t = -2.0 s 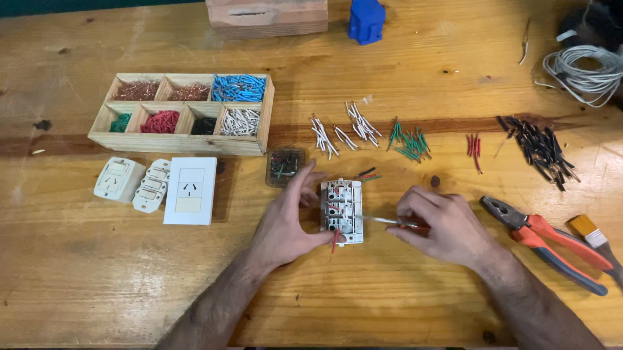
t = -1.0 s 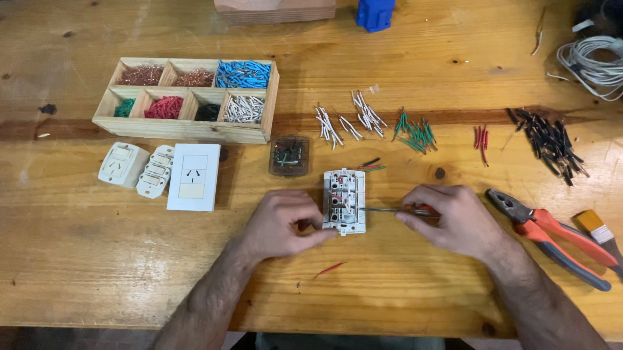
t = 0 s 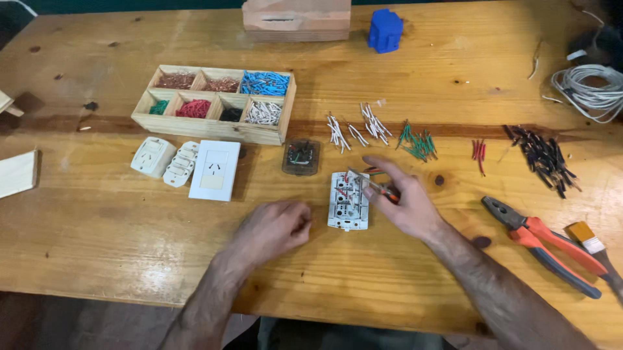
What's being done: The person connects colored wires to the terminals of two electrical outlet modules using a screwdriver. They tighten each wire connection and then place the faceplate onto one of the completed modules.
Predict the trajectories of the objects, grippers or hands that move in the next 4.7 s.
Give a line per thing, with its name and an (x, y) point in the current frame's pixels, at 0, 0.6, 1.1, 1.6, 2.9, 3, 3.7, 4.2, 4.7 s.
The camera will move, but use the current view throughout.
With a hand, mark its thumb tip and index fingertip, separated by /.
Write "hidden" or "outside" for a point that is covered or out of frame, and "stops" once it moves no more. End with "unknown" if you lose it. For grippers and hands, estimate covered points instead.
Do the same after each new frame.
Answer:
open white outlet module: (349, 201) (356, 220) (370, 229) (364, 222) (358, 215) stops
orange-handled screwdriver: (374, 186) (376, 221) (396, 231) (387, 229) (409, 218) stops
left hand: (310, 232)/(305, 220) (338, 188)/(335, 181) (374, 170)/(374, 167) (340, 214)/(363, 184) (359, 238)/(356, 190) (359, 237)/(356, 191) (360, 240)/(354, 193) (358, 241)/(356, 188) (358, 243)/(358, 189)
right hand: (365, 194)/(363, 163) (363, 246)/(358, 189) (382, 264)/(376, 202) (375, 255)/(375, 193) (412, 223)/(420, 224) (411, 224)/(422, 224) (409, 231)/(420, 221) (403, 232)/(412, 221) (401, 238)/(413, 225)

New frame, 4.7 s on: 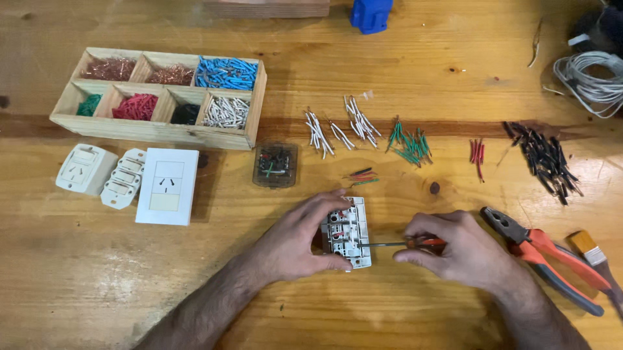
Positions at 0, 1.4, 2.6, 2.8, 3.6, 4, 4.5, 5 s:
orange-handled screwdriver: (407, 243) (402, 247) (418, 212) (418, 223) stops
short white wire: hidden hidden hidden hidden (357, 265) (358, 263) (382, 223) (360, 180)
left hand: (349, 271)/(348, 207) (344, 277)/(342, 185) (349, 274)/(351, 202) (354, 277)/(352, 198) (353, 267)/(355, 251) (353, 264)/(343, 250) (353, 264)/(341, 246) (348, 251)/(343, 228)
right hand: (397, 260)/(410, 244) (399, 252)/(410, 253) (406, 217)/(420, 204) (362, 254)/(367, 241) (365, 266)/(365, 257) (368, 266)/(373, 259) (395, 229)/(394, 226) (379, 178)/(380, 176)

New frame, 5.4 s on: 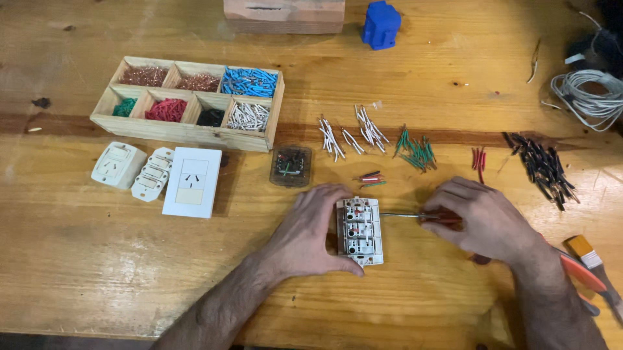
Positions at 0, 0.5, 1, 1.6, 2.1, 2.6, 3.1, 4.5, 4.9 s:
orange-handled screwdriver: (422, 216) (424, 218) (404, 229) (401, 229) (402, 230) (401, 231) (400, 228) (416, 212) (416, 207)
left hand: (361, 278)/(351, 194) (354, 255)/(351, 201) (357, 255)/(353, 202) (356, 255)/(353, 201) (357, 255)/(355, 200) (357, 254)/(355, 200) (357, 253)/(355, 200) (347, 240)/(342, 200) (349, 232)/(351, 224)
right hand: (423, 225)/(428, 214) (438, 224)/(430, 215) (412, 239)/(411, 229) (396, 242)/(404, 231) (396, 240)/(406, 238) (394, 246)/(412, 237) (396, 229)/(413, 232) (411, 214)/(431, 212) (408, 216)/(427, 209)

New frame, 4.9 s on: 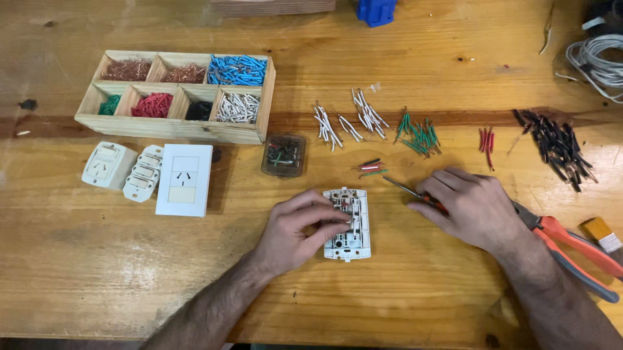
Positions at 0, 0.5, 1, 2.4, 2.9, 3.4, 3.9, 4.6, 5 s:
orange-handled screwdriver: (419, 195) (419, 204) (426, 202) (419, 205) (411, 213) (409, 214) (411, 217) stops
short red wire: (349, 221) (348, 223) (374, 239) (377, 183) stops
left hand: (347, 225)/(349, 217) (345, 222)/(345, 218) (362, 243)/(366, 238) (359, 255)/(349, 190) (358, 249)/(350, 193) stops
right hand: (411, 204)/(430, 196) (404, 209)/(414, 190) (380, 239)/(382, 241) (429, 210)/(430, 200) (425, 222)/(418, 209) (417, 220)/(416, 211) (407, 220)/(415, 215) (403, 228)/(411, 215) (401, 226)/(407, 215)

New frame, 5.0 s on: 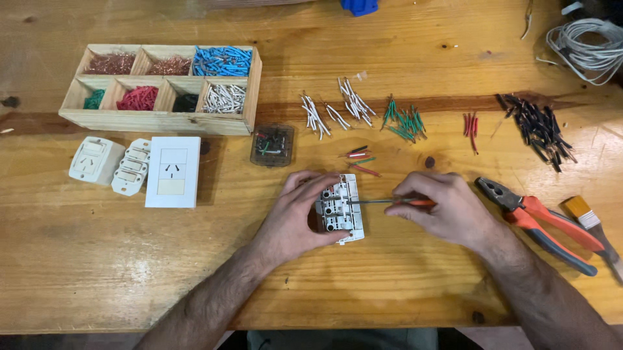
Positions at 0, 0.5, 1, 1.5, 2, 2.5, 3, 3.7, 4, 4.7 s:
orange-handled screwdriver: (395, 201) (396, 204) (396, 204) (401, 186) (386, 189) stops
short white wire: hidden hidden hidden hidden hidden hidden (362, 212) (341, 215) stops
left hand: (346, 236)/(339, 178) (347, 239)/(344, 178) (346, 238)/(342, 179) (346, 240)/(341, 179) (349, 241)/(340, 179) (352, 240)/(343, 179) (333, 229)/(313, 189) (336, 218)/(338, 218) (341, 219)/(340, 213) (332, 217)/(335, 214)
right hand: (389, 210)/(394, 199) (392, 213)/(397, 203) (394, 216)/(397, 201) (401, 194)/(408, 181) (368, 205)/(364, 201) (347, 213)/(351, 217) (365, 211)/(362, 210) (352, 213)/(345, 217) (349, 214)/(350, 207) (357, 214)/(358, 211)

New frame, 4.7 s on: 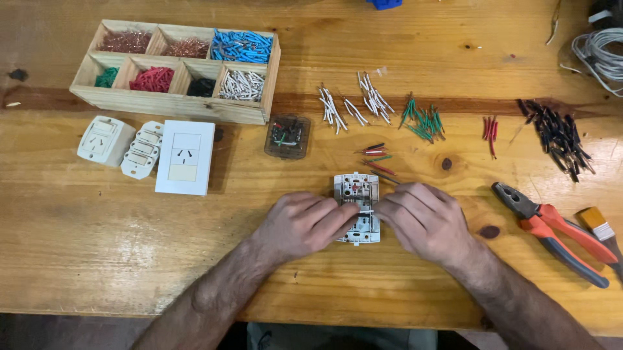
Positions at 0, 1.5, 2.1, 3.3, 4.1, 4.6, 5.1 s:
orange-handled screwdriver: (414, 190) (414, 190) (418, 189) (411, 195) (411, 202) stops
short white wire: (366, 213) (384, 157) stops
left hand: (352, 212)/(356, 209) (343, 192)/(343, 170) (361, 242)/(357, 176) (358, 237)/(354, 179) stops
right hand: (379, 210)/(379, 208) (393, 151)/(393, 152) (428, 198)/(438, 188) (432, 202)/(428, 186) (411, 220)/(413, 194) (416, 208)/(415, 205) (408, 210)/(417, 202)

